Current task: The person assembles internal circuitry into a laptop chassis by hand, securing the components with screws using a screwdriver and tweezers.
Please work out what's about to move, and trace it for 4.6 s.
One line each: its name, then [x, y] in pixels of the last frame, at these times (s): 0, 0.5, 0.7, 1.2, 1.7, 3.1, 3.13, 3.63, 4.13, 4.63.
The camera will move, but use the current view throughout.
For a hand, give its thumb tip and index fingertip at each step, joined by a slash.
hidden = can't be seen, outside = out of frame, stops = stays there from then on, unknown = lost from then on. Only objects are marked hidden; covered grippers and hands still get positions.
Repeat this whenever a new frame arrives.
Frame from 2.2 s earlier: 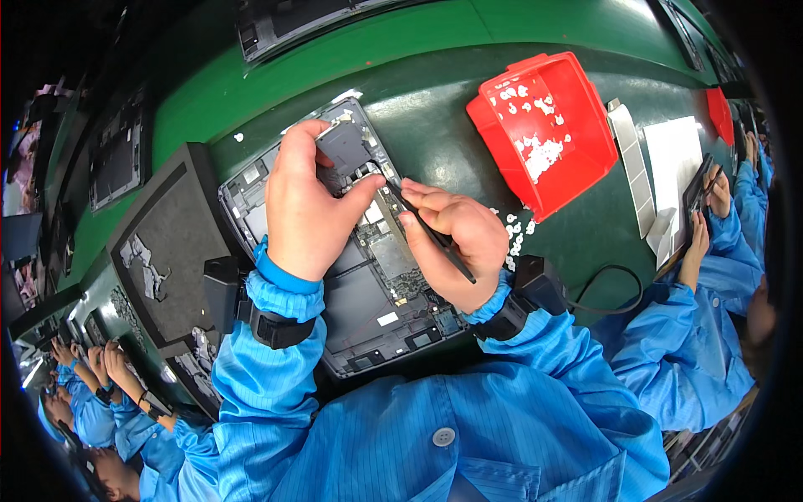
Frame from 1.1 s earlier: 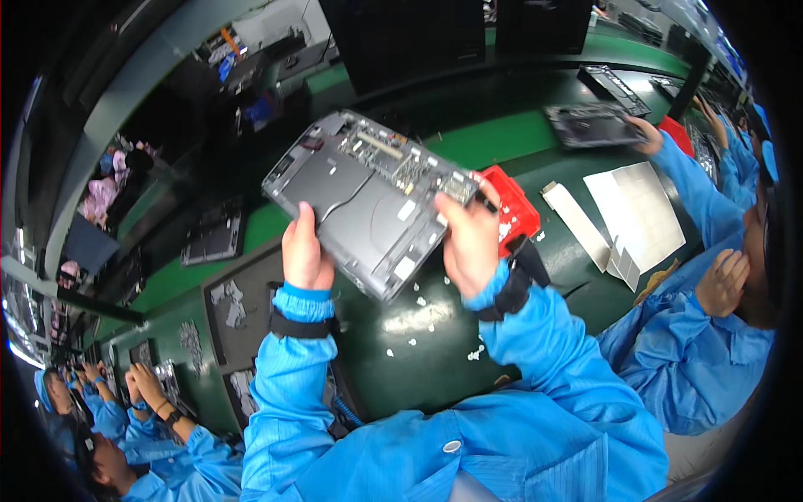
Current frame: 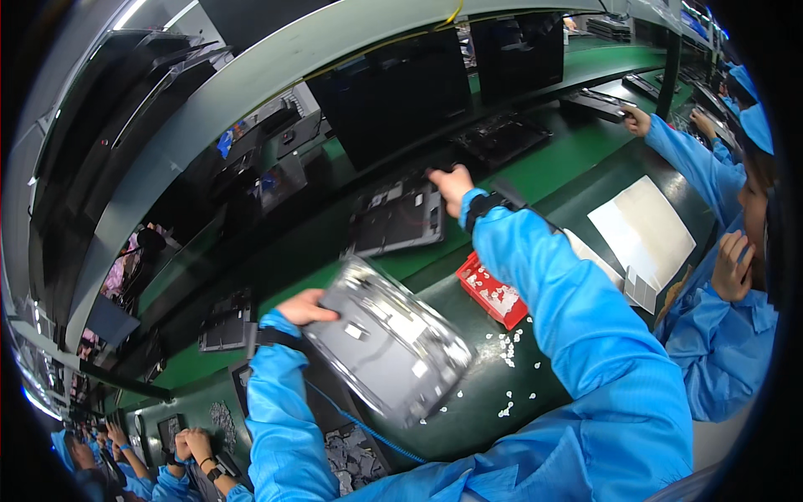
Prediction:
black tweezers: [511, 169] [463, 178] [542, 252] [482, 389] [486, 373] [503, 393] [503, 393] [515, 383] [503, 397] [503, 396]
gray laptop chassis: [395, 216] [303, 289] stops
gray laptop chassis: [386, 341] [422, 361] stops
left hand: [336, 318]/[341, 304] [391, 323]/[389, 303] [459, 381]/[468, 367] [462, 389]/[459, 384] [464, 385]/[465, 380] [465, 405]/[469, 393] [465, 405]/[468, 392] stops
right hand: [426, 170]/[432, 164] [429, 175]/[422, 182] [513, 255]/[506, 273] [476, 388]/[473, 383] [480, 372]/[483, 366] [487, 394]/[490, 384] [487, 394]/[490, 384] [493, 389]/[498, 378] [488, 397]/[493, 390] [490, 394]/[495, 389]

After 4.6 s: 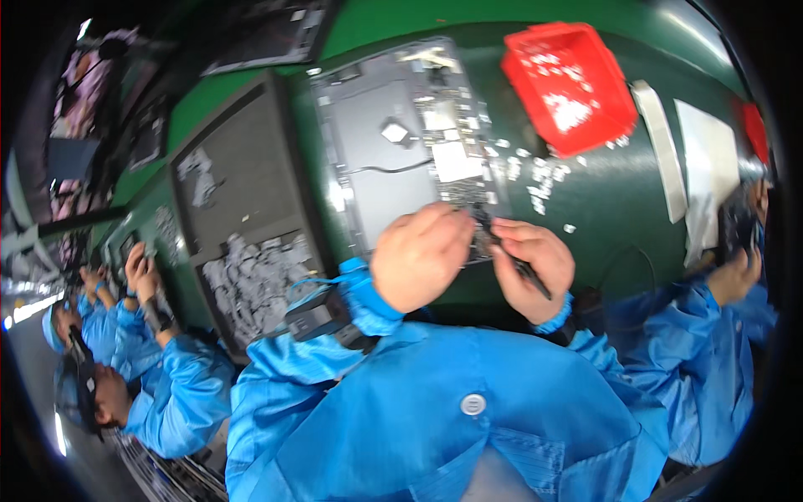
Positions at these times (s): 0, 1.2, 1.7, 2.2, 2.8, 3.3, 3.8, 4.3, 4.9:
black tweezers: [517, 261] [537, 153] [496, 153] [519, 135] [523, 137] [522, 136] [522, 140] [524, 127] [520, 129]
small gray cover plate: hidden [315, 88] [411, 65] [418, 67] [427, 68] [429, 70] [431, 70] [411, 62] [410, 65]
left hand: [455, 250]/[471, 224] [295, 90]/[311, 91] [416, 73]/[413, 58] unknown
right hand: [499, 248]/[511, 246] [508, 146]/[522, 129] [477, 143]/[490, 131] [495, 133]/[506, 122] [494, 129]/[509, 125] [495, 127]/[509, 124] [491, 129]/[508, 123] [502, 123]/[510, 112] [502, 121]/[508, 120]

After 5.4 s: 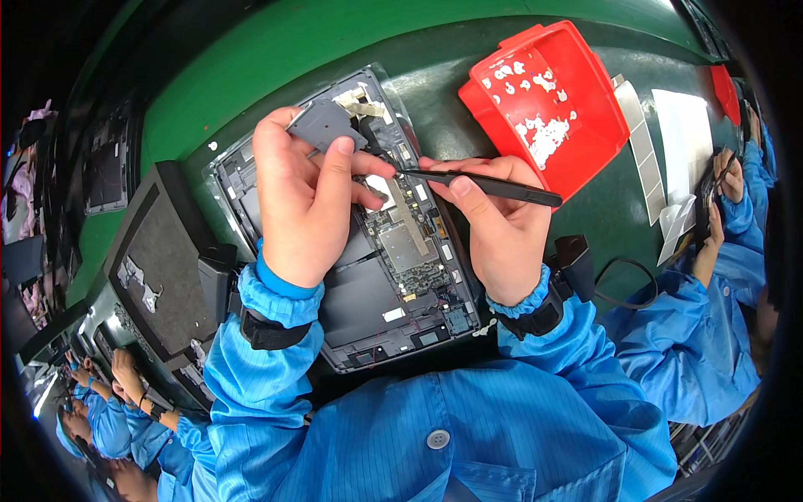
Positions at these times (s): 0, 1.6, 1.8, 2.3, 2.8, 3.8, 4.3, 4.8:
black tweezers: [482, 186] [483, 195] [479, 203] [454, 226] [501, 221] hidden hidden hidden
gray laptop chassis: [359, 232] [359, 232] [359, 232] [359, 232] [359, 232] outside outside outside
gray laptop chassis: hidden hidden hidden hidden hidden outside outside [204, 68]
small gray cover plate: [325, 125] [344, 121] [345, 122] [348, 131] [344, 119] hidden hidden hidden
left hand: [345, 138]/[321, 108] [363, 136]/[330, 112] [364, 137]/[331, 114] [385, 160]/[332, 116] [317, 205]/[241, 145] [190, 19]/[163, 51] [208, 13]/[194, 43] [113, 81]/[121, 87]
right hand: [458, 180]/[465, 176] [445, 186]/[464, 187] [439, 192]/[458, 187] [425, 204]/[443, 202] [465, 215]/[473, 194] unknown

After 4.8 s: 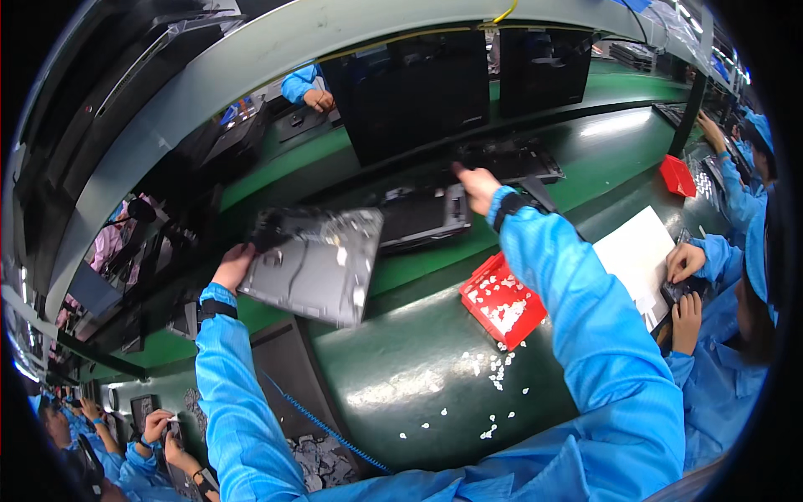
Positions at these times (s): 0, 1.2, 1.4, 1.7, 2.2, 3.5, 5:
black tweezers: hidden [460, 396] [458, 404] [454, 407] [488, 390] [476, 409] [486, 393]
gray laptop chassis: [420, 213] [342, 288] stops
gray laptop chassis: [314, 264] [399, 374] stops
left hand: [255, 243]/[254, 248] [436, 402]/[436, 397] [437, 397]/[439, 390] [443, 399]/[443, 393] [437, 405]/[439, 396] [434, 421]/[439, 404] [238, 388]/[229, 381]
right hand: [450, 165]/[447, 175] [451, 402]/[450, 396] [452, 404]/[452, 398] [457, 400]/[456, 394] [473, 396]/[478, 388] [462, 412]/[471, 408] [474, 398]/[475, 388]

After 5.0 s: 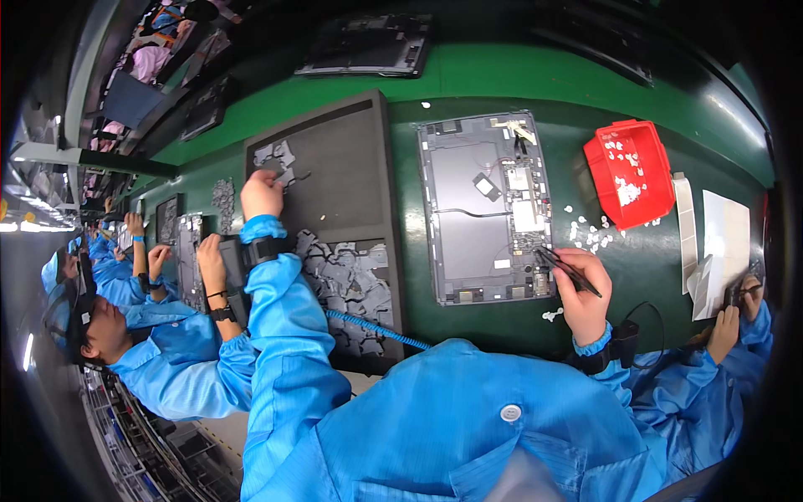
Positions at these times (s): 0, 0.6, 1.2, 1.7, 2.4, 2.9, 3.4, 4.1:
black tweezers: [570, 272] [565, 199] [564, 200] [574, 193] [574, 197] [574, 197] [558, 209] [560, 241]
small gray cover plate: hidden [395, 144] [504, 131] [504, 132] [505, 136] [506, 135] [507, 138] [512, 130]
left hand: [278, 184]/[269, 176] [386, 163]/[393, 133] [510, 142]/[509, 131] [510, 139]/[507, 132] [509, 148]/[499, 134] [511, 148]/[501, 134] [520, 161]/[501, 132] [439, 182]/[404, 156]
right hand: [555, 271]/[562, 260] [548, 196]/[558, 185] [546, 193]/[555, 186] [560, 185]/[565, 184] [558, 184]/[562, 187] [556, 185]/[562, 190] [542, 193]/[552, 196] [548, 227]/[552, 217]

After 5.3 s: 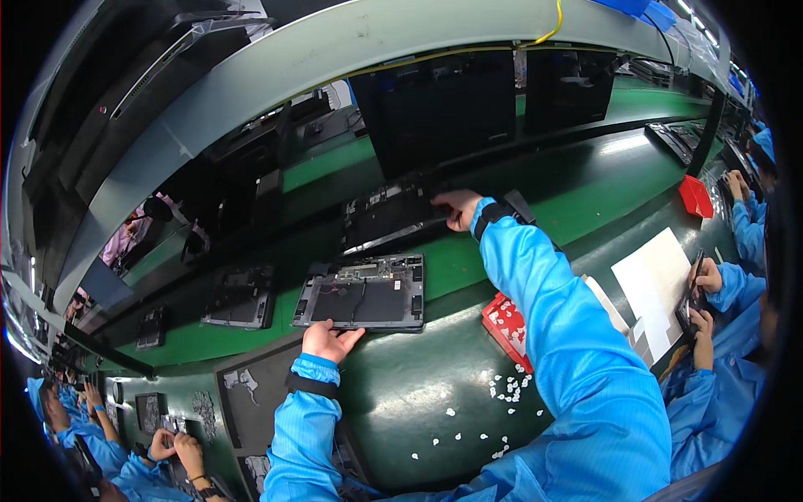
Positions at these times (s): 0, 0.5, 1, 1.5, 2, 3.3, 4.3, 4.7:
black tweezers: hidden hidden [446, 453] [478, 416] [482, 422] [499, 427] [474, 436] [482, 421]
gray laptop chassis: [391, 216] [424, 251] [413, 382] stops
left hand: [330, 319]/[343, 317] [339, 272]/[359, 280] [382, 385]/[368, 368] [452, 417]/[456, 411] [457, 417]/[460, 410] [453, 436]/[462, 426] stops
right hand: [432, 199]/[444, 203] [460, 278]/[458, 272] [419, 462]/[422, 450] [471, 418]/[472, 411] [475, 419]/[476, 417] [480, 429]/[493, 423] [474, 429]/[476, 421] [487, 420]/[487, 413]

